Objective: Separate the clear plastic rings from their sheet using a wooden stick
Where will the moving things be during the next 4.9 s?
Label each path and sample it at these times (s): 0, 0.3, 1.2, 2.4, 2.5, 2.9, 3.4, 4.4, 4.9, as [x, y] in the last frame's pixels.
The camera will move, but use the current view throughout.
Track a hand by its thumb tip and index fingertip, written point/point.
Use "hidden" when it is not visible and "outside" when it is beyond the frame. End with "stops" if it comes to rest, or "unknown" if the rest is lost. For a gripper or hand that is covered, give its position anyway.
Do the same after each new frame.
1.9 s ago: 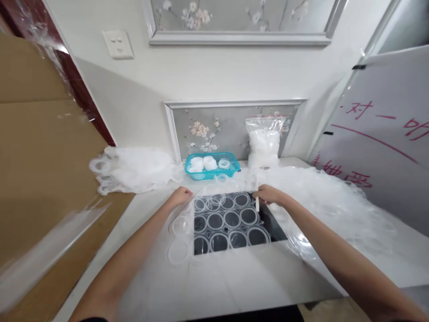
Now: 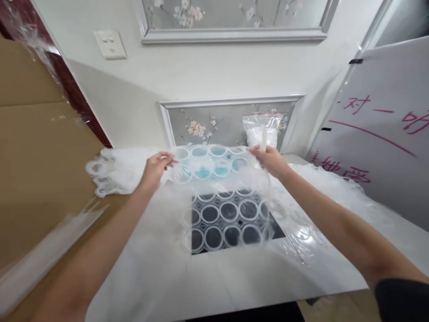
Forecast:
clear plastic ring sheet: [216, 192] [207, 144] [220, 216] [223, 211] stops
flat wooden stick: [263, 140] [264, 108] [234, 178] [244, 178] [249, 177] [296, 187] [294, 177] hidden hidden
left hand: [176, 156]/[175, 158] [152, 119]/[154, 123] [190, 187]/[186, 189] [186, 191]/[186, 190] [184, 200]/[187, 200] [200, 235]/[202, 232] [196, 232]/[198, 231] stops
right hand: [248, 150]/[252, 154] [247, 118]/[251, 122] [237, 184]/[239, 183] [247, 182]/[247, 183] [251, 182]/[249, 180] [266, 192]/[272, 178] [279, 174]/[276, 172] unknown

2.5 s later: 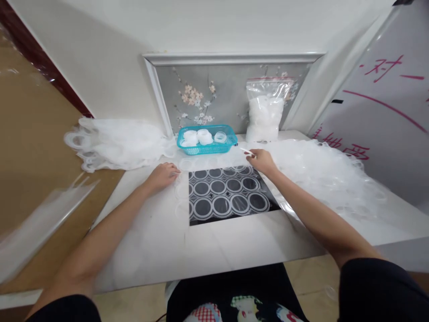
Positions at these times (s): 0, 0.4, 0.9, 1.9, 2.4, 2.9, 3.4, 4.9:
flat wooden stick: [247, 152] [294, 162] [292, 153] hidden hidden [352, 123] hidden hidden
pile of translucent plastic scraps: [323, 174] [323, 174] [323, 174] hidden [324, 172] [323, 173] [314, 174] hidden
left hand: [178, 175]/[181, 175] [195, 209]/[197, 205] [191, 205]/[193, 205] stops
right hand: [249, 157]/[246, 155] [263, 167]/[270, 153] [277, 149]/[274, 147] unknown

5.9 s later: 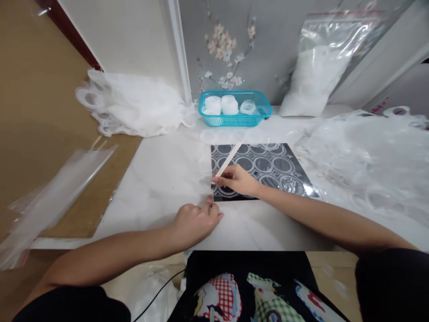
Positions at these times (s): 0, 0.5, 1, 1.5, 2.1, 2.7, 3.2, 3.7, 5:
flat wooden stick: [228, 161] [229, 165] [239, 169] [267, 171] [258, 176] [305, 125] [299, 151] [310, 157] [320, 135]
left hand: [219, 214]/[210, 211] [221, 216]/[214, 209] [221, 215]/[209, 217] [228, 216]/[217, 211] [235, 220]/[224, 205] [232, 216]/[221, 208] unknown
right hand: [212, 181]/[213, 184] [214, 185]/[215, 188] [215, 159]/[209, 163] [239, 183]/[236, 187] [234, 189]/[230, 190] [271, 128]/[263, 133] [273, 154]/[266, 158] [276, 157]/[269, 158] [289, 143]/[278, 146]

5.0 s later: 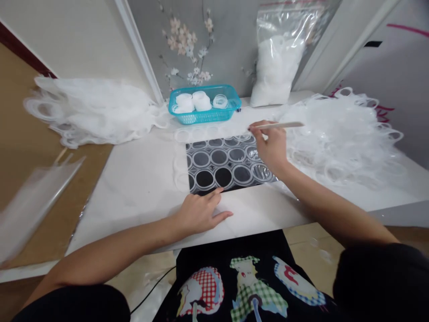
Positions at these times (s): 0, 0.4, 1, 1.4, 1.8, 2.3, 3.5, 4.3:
flat wooden stick: [278, 125] [270, 167] [268, 169] [305, 125] [296, 163] [273, 189] [195, 150] [219, 106]
left hand: [230, 213]/[218, 199] [247, 214]/[238, 195] [249, 210]/[241, 192] [249, 211]/[238, 191] [269, 209]/[259, 187] [270, 208]/[260, 183] [203, 199]/[191, 183] [201, 197]/[189, 181]
right hand: [253, 136]/[245, 140] [250, 177]/[245, 179] [250, 177]/[245, 179] [279, 134]/[268, 136] [270, 172]/[263, 177] [269, 173]/[261, 173] [184, 165]/[186, 169] [200, 118]/[196, 123]

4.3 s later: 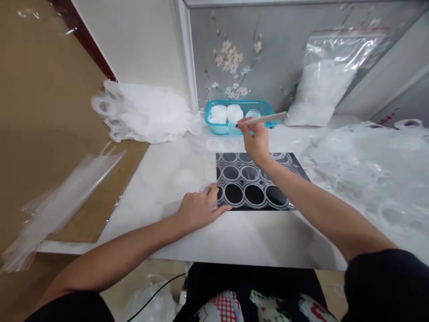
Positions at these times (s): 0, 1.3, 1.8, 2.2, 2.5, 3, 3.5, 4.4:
flat wooden stick: [263, 119] hidden [279, 161] [277, 167] [288, 137] [294, 167] [292, 167] [323, 168]
left hand: [229, 207]/[216, 187] [241, 207]/[235, 188] [258, 206]/[252, 185] [256, 205]/[251, 185] [254, 209]/[251, 185] [275, 211]/[266, 185] [278, 209]/[266, 186] [290, 202]/[281, 182]

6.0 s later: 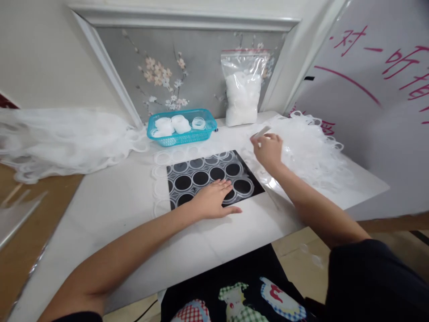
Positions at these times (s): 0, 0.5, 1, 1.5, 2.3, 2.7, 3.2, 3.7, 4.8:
flat wooden stick: [261, 133] [257, 148] [254, 162] [256, 159] [242, 174] [246, 174] [250, 179] [264, 177] [182, 180]
left hand: [241, 213]/[233, 186] [200, 266]/[207, 242] [189, 235]/[197, 228] [193, 237]/[199, 235] [177, 218]/[169, 221] [173, 223]/[166, 229] [159, 217]/[158, 221] [168, 230]/[167, 230] [176, 228]/[170, 208]
right hand: [253, 144]/[251, 145] [237, 152]/[234, 155] [235, 165]/[231, 165] [234, 165]/[231, 167] [232, 183]/[233, 189] [239, 193]/[241, 200] [249, 193]/[250, 200] [253, 191]/[254, 192] [166, 199]/[166, 202]

